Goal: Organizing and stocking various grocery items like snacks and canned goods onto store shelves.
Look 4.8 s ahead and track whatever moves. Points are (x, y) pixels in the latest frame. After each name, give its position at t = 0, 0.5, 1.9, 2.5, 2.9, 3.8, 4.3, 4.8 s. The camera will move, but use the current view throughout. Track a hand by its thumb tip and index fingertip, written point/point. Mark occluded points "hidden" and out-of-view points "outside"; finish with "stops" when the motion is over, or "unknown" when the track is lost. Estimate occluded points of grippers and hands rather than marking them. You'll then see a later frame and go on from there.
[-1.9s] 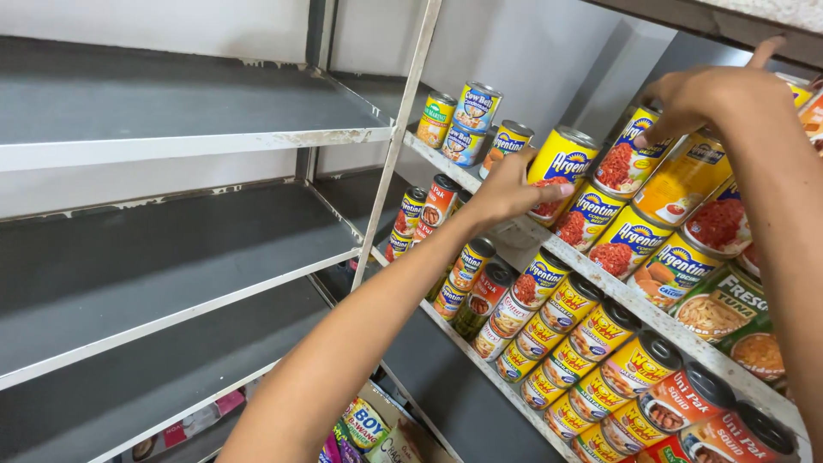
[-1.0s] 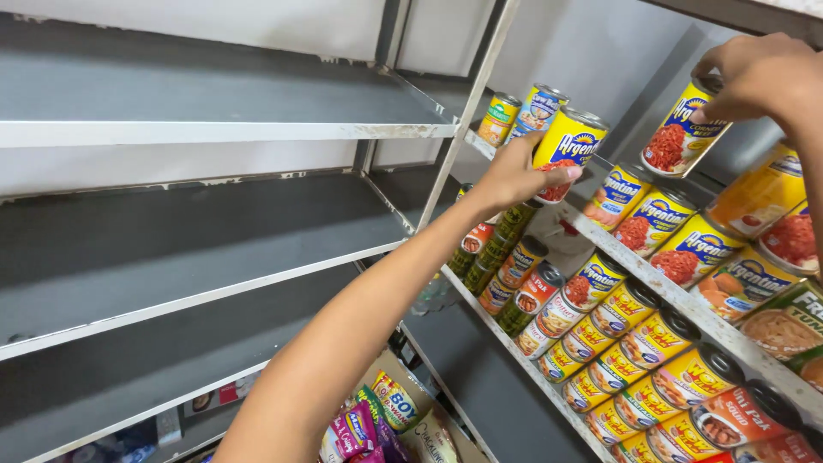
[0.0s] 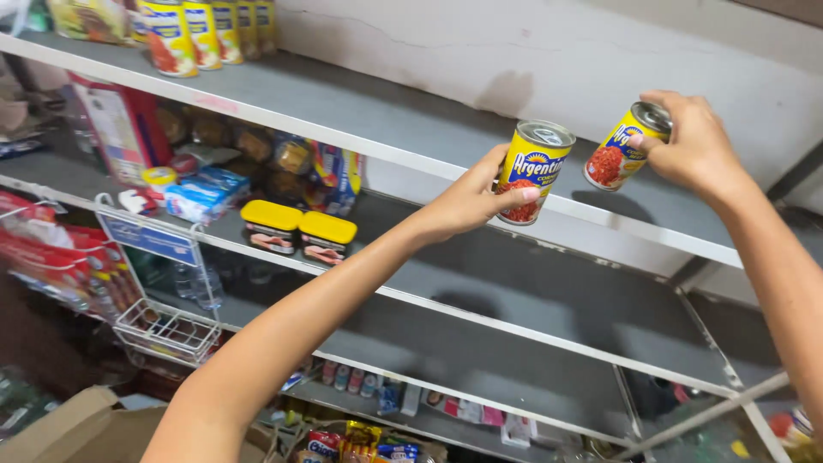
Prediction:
yellow Argentina corned beef can: (532, 171) (325, 91) (264, 37) (235, 33) (240, 30) (279, 57) (282, 45) (284, 38)
yellow Argentina corned beef can: (626, 145) (456, 106) (322, 23) (328, 43) (328, 39) (310, 35) (296, 32) (296, 32)
left hand: (539, 190)/(535, 152) (338, 109)/(332, 81) (289, 63)/(256, 41) (260, 47)/(225, 27) (267, 46)/(235, 28) (292, 79)/(265, 46) (275, 81)/(267, 60) (275, 77)/(276, 73)
right hand: (634, 143)/(647, 96) (456, 101)/(463, 63) (316, 38)/(327, 17) (309, 45)/(331, 19) (318, 55)/(338, 58) (291, 71)/(276, 42) (293, 76)/(298, 68) (306, 80)/(311, 71)

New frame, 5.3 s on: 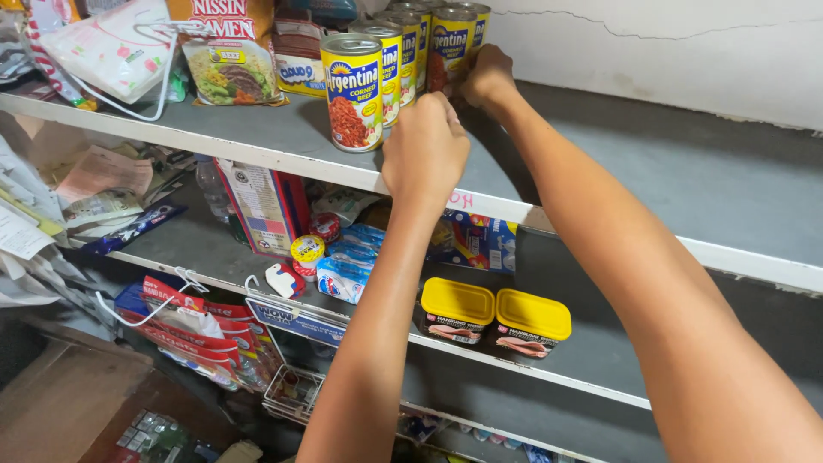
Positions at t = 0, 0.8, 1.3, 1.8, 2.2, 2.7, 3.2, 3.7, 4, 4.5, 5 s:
left hand: (450, 119)/(448, 118) (519, 146)/(509, 144) (660, 222)/(656, 203) outside outside unknown
right hand: (447, 91)/(463, 72) (648, 188)/(645, 172) (725, 287)/(784, 220) outside outside unknown

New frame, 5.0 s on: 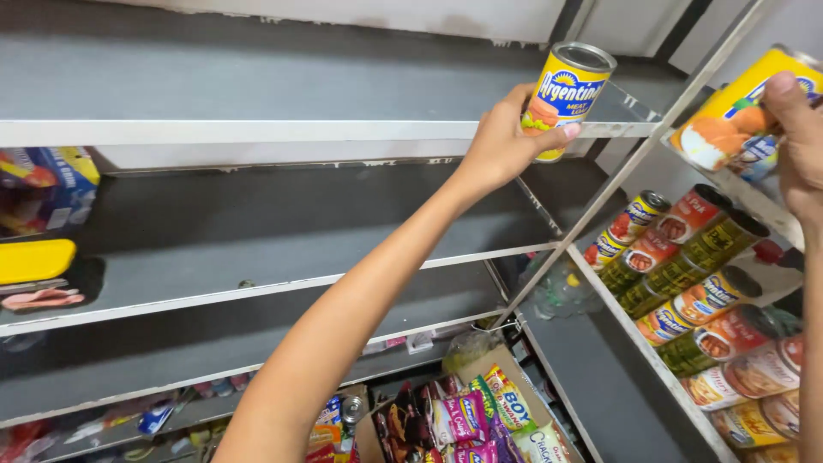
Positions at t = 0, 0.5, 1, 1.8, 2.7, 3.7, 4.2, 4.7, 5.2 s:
yellow Argentina meat loaf can: (564, 100) (323, 47) (84, 17) outside outside outside outside hidden hidden
orange-yellow Argentina Vienna sausage can: (746, 113) (451, 100) (266, 60) (38, 1) outside (67, 2) outside outside outside
left hand: (577, 128)/(552, 94) (354, 64)/(338, 47) (113, 30)/(105, 17) outside outside outside outside outside outside
right hand: (776, 86)/(765, 92) (432, 75)/(454, 50) (216, 39)/(259, 11) outside (15, 56)/(17, 10) (29, 54)/(44, 12) (9, 48)/(26, 16) outside/(28, 15) outside

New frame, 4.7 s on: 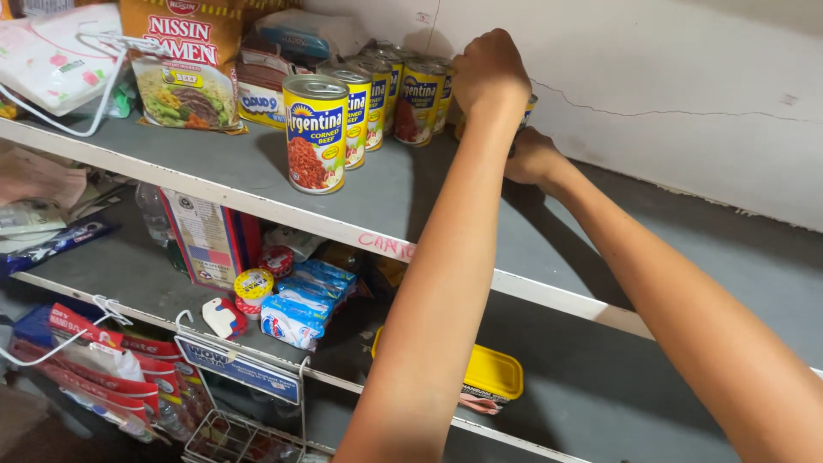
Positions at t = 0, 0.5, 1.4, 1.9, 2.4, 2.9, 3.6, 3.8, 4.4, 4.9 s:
orange-yellow Argentina Vienna sausage can: (525, 116) (505, 122) (491, 84) hidden hidden hidden hidden hidden hidden hidden
left hand: (506, 82)/(492, 70) (502, 75)/(494, 66) (472, 66)/(449, 40) (488, 39)/(489, 24) (740, 211)/(721, 205) outside unknown
right hand: (482, 164)/(514, 142) (460, 153)/(477, 128) (462, 144)/(478, 139) (479, 170)/(502, 170) (804, 305)/(791, 282) outside unknown

